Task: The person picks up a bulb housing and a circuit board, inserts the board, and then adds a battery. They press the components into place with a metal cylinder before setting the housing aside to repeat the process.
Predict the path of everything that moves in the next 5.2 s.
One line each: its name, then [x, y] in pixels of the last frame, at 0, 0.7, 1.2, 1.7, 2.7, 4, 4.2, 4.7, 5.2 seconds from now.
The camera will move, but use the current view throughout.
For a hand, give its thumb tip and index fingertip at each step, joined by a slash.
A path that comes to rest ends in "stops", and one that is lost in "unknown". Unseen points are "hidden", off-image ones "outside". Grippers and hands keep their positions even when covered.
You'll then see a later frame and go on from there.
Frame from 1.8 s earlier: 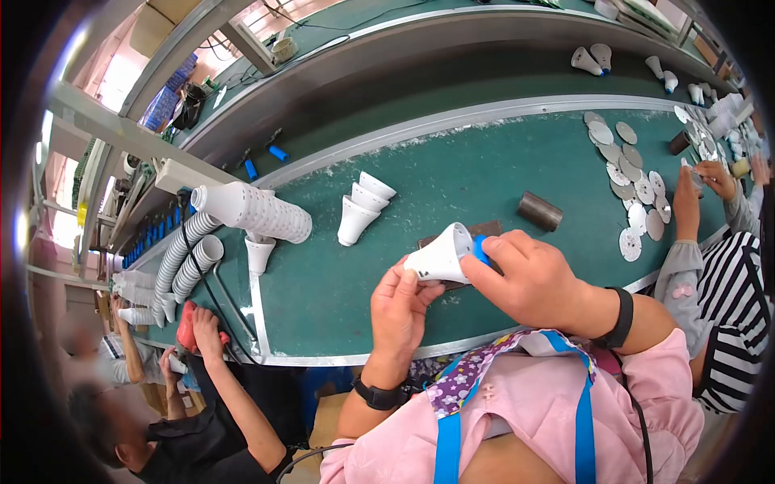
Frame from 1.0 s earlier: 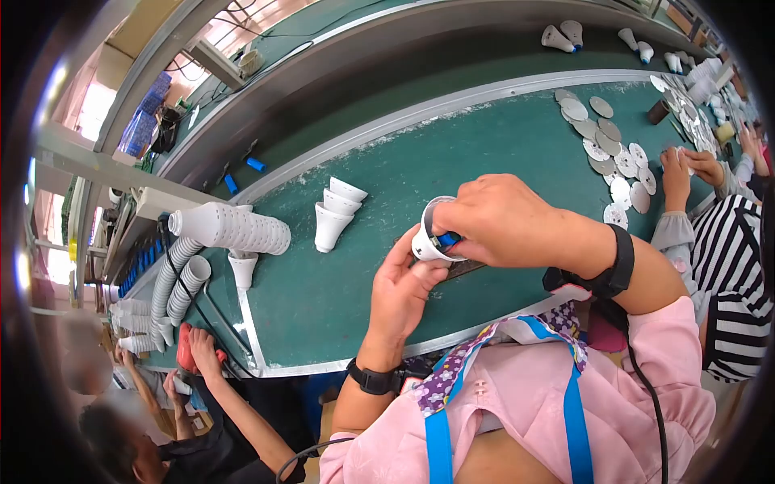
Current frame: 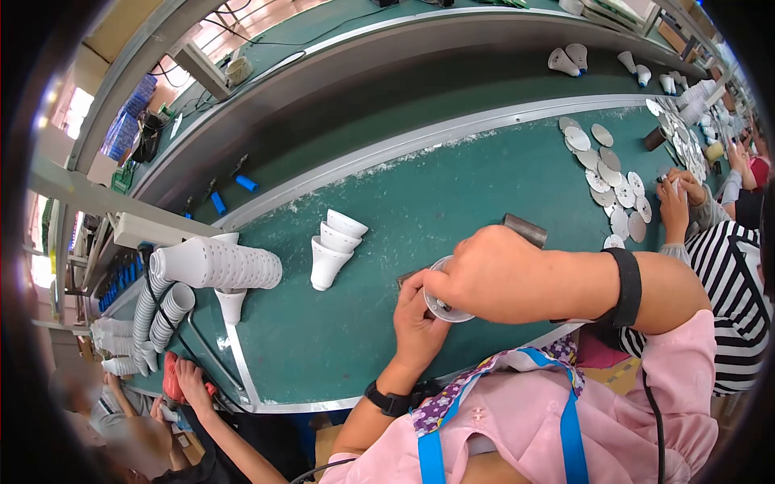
white bulb housing: [443, 294] [443, 291] [453, 287] [451, 285] [452, 284] [447, 288] [447, 291] [455, 283] [452, 292]
dark metal cylinder: [526, 230] [526, 230] [520, 234] [496, 291] [476, 290] [458, 291] [461, 288] [514, 238] [513, 260]
left hand: [457, 299]/[447, 279] [443, 296]/[448, 263] [448, 295]/[447, 261] [449, 295]/[448, 261] [447, 289]/[450, 266] [441, 301]/[447, 265] [442, 302]/[448, 268] [358, 297]/[343, 274] [341, 289]/[313, 267]
right hand: [465, 293]/[449, 281] [459, 297]/[445, 280] [526, 251]/[524, 220] [500, 297]/[492, 248] [486, 306]/[464, 269] [471, 310]/[440, 279] [467, 310]/[438, 277] [513, 254]/[511, 216] [462, 314]/[441, 261]

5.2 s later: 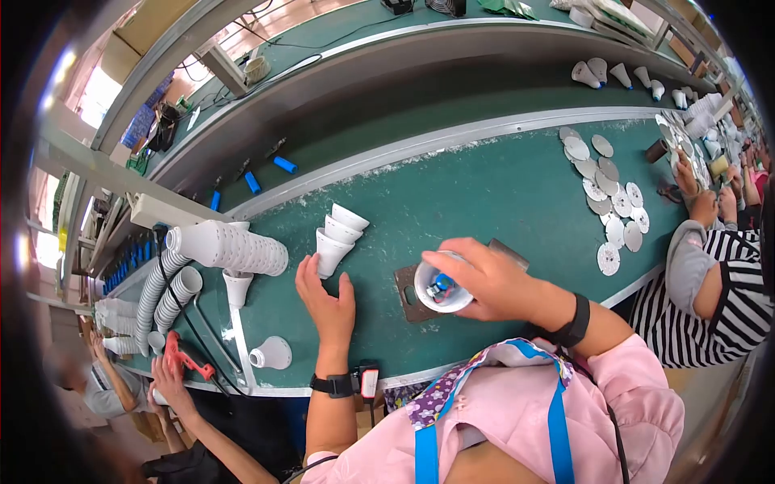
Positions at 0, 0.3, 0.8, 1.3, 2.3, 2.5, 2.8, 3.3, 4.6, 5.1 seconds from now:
white bulb housing: [442, 283] [507, 211] [580, 186] [572, 167] [572, 167] [572, 167] [572, 167] [572, 167] hidden hidden
blue battery with circuit board: [442, 286] [483, 241] [563, 200] [559, 189] [559, 189] [559, 189] hidden hidden hidden hidden
white bulb housing: [331, 253] [331, 253] [331, 253] [331, 253] [331, 253] [331, 253] [331, 253] hidden [448, 319] [458, 320]
blue battery with circuit board: [283, 163] [283, 163] [283, 163] [276, 178] [432, 298] [430, 308] [405, 304] [441, 293] hidden [499, 344]
left hand: [342, 278]/[317, 256] [340, 268]/[315, 245] [310, 184]/[296, 168] [280, 169]/[278, 160] [432, 296]/[427, 285] [416, 299]/[413, 301] [376, 290]/[368, 282] [350, 260]/[313, 237] [437, 325]/[429, 290] [451, 340]/[440, 302]
right hand: [450, 304]/[431, 252] [510, 205]/[506, 186] [583, 177]/[588, 170] [578, 193]/[591, 177] [426, 314]/[436, 273] [432, 324]/[430, 299] [435, 315]/[429, 322] [465, 298]/[455, 308] [471, 324]/[458, 312] [468, 318]/[454, 319]

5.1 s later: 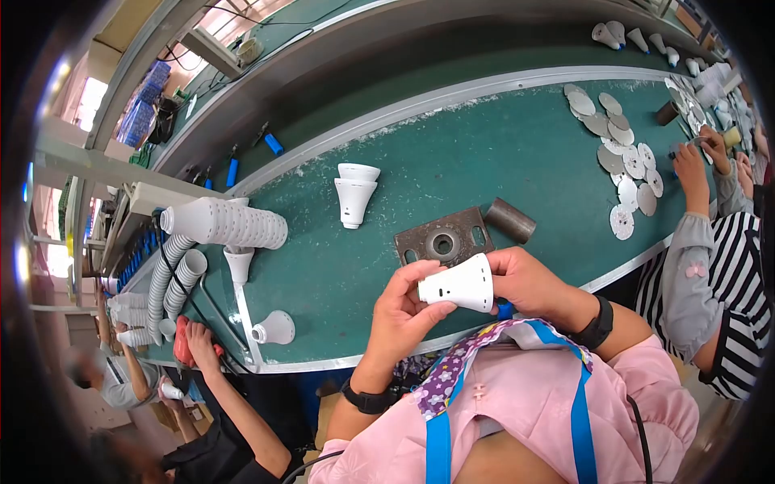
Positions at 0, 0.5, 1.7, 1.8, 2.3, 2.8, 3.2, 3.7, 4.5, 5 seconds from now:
white bulb housing: [460, 284] [460, 278] [451, 265] [448, 262] [423, 258] [405, 247] [402, 245] [384, 238] [451, 228] [428, 245]
blue battery with circuit board: [504, 310] [505, 304] hidden hidden hidden hidden [435, 259] [406, 248] [452, 239] hidden
left hand: [452, 306]/[439, 264] [452, 298]/[440, 261] [442, 288]/[430, 249] [426, 282]/[423, 244] [397, 272]/[401, 259] [380, 268]/[387, 262] [373, 272]/[380, 261] [366, 267]/[374, 248] [435, 246]/[435, 214] [436, 260]/[429, 238]
right hand: [469, 281]/[455, 283] [474, 272]/[459, 279] [473, 273]/[461, 278] [468, 274]/[462, 273] [441, 288]/[434, 271] [469, 251]/[473, 239] [459, 278]/[457, 261] [424, 265]/[426, 246] [473, 237]/[473, 230] [455, 245]/[451, 237]

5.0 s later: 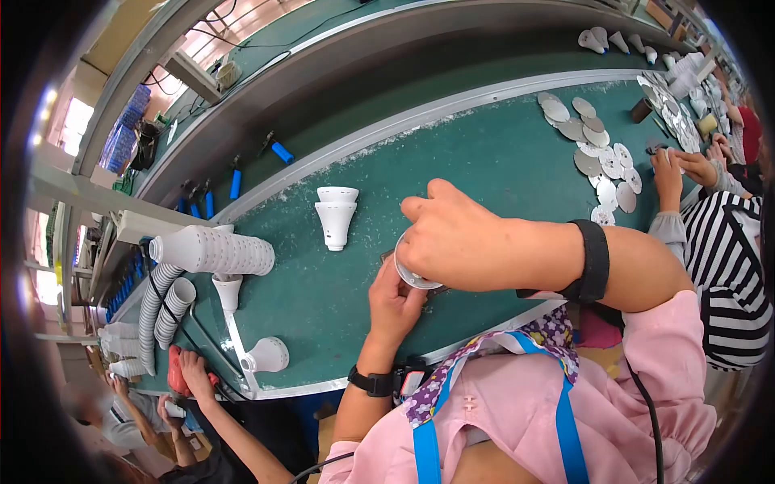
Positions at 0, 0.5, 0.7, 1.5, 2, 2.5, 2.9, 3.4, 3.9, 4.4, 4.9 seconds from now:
dark metal cylinder: hidden hidden hidden [492, 219] [436, 241] [418, 253] [485, 210] [504, 191] stops
white bulb housing: [414, 263] [418, 264] [417, 264] [432, 259] [432, 256] [432, 257] [439, 254] [446, 233] [543, 153] [525, 129] hidden
blue battery with circuit board: hidden hidden hidden [432, 263] [436, 263] [434, 267] [435, 260] [448, 234] [523, 155] [505, 145] hidden
blue battery with circuit board: [281, 151] [281, 151] [281, 151] [281, 151] [281, 151] [281, 151] [281, 151] [296, 135] [341, 127] [431, 279] [390, 261]
left hand: [423, 276]/[415, 256] [421, 283]/[418, 241] [418, 264]/[418, 235] [422, 266]/[419, 238] [414, 267]/[416, 236] [405, 267]/[417, 235] [321, 223]/[319, 209] [321, 146]/[316, 141] [331, 159]/[337, 152] [402, 283]/[392, 259] [348, 250]/[320, 240]
right hand: [441, 262]/[437, 254] [437, 268]/[436, 260] [434, 268]/[435, 259] [491, 238]/[481, 191] [443, 257]/[397, 224] [443, 260]/[398, 232] [489, 226]/[477, 188] [448, 251]/[431, 194] [531, 151]/[544, 128] [440, 233]/[439, 257] [422, 265]/[426, 269]

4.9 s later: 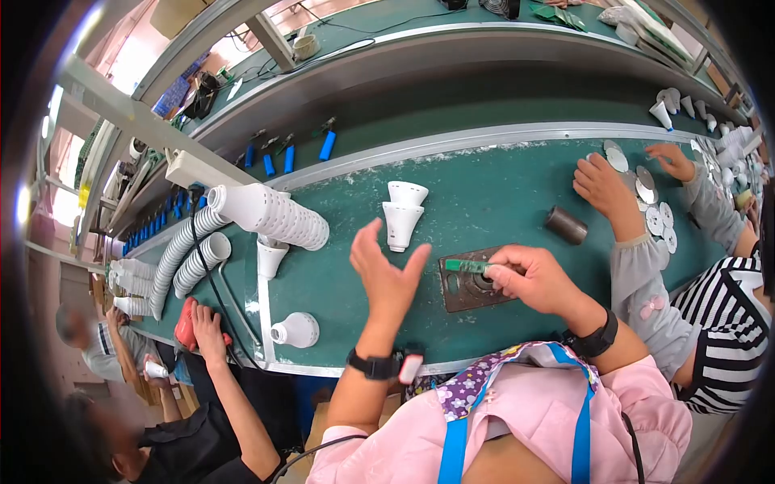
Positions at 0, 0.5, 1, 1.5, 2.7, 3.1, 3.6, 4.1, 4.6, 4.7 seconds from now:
white bulb housing: [401, 224] [414, 282] [480, 298] [483, 299] [478, 285] [466, 276] [476, 273] [492, 261] [492, 276] [489, 272]
blue battery with circuit board: [472, 266] [494, 278] [523, 318] [526, 317] hidden [522, 294] [519, 263] [524, 270] [515, 280] [512, 277]
left hand: [417, 246]/[392, 230] [414, 306]/[391, 275] [469, 323]/[464, 284] [472, 324]/[469, 284] [447, 294]/[446, 267] [432, 280]/[437, 268] [442, 280]/[451, 276] [458, 270]/[465, 255] [489, 283]/[487, 255] [492, 284]/[487, 259]
right hand: [490, 276]/[490, 281] [493, 268]/[490, 275] [493, 296]/[483, 302] [497, 297]/[483, 301] [494, 303]/[488, 297] [502, 304]/[502, 281] [516, 290]/[517, 280] [518, 273]/[513, 260] stops

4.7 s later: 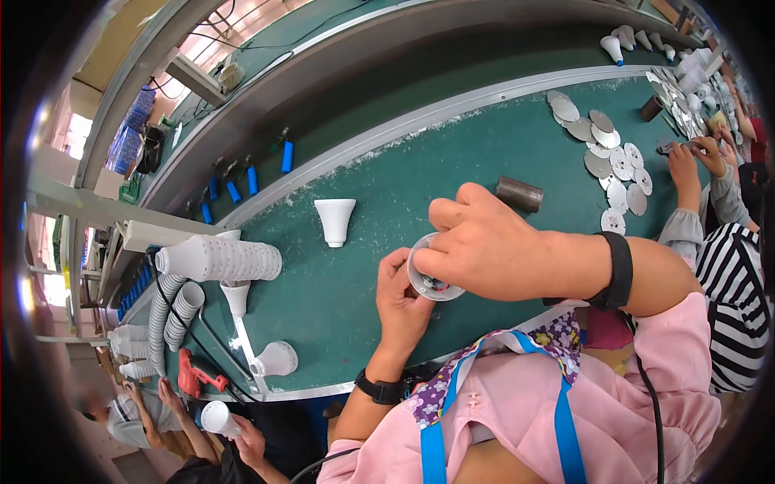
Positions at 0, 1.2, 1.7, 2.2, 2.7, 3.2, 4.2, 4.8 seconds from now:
dark metal cylinder: [519, 195] [519, 195] [505, 195] [446, 268] [438, 265] [434, 256] [513, 213] [526, 213]
white bulb housing: [432, 269] [427, 271] [440, 264] [437, 262] [439, 262] [441, 262] [439, 268] [561, 154]
blue battery with circuit board: [434, 282] hidden [441, 270] [438, 266] [438, 271] [437, 268] [437, 273] [539, 169]
blue battery with circuit board: [287, 157] [287, 157] [287, 157] [287, 157] [287, 157] [287, 157] [287, 157] [330, 132]
left hand: [442, 279]/[429, 254] [431, 275]/[427, 243] [431, 274]/[428, 243] [429, 274]/[427, 244] [401, 268]/[427, 242] [405, 268]/[429, 243] [302, 165]/[290, 162] [325, 146]/[318, 144]
right hand: [449, 268]/[447, 262] [444, 281]/[443, 271] [505, 206]/[493, 174] [453, 283]/[417, 248] [437, 280]/[407, 251] [447, 279]/[409, 251] [503, 230]/[500, 190] [562, 135]/[563, 128]

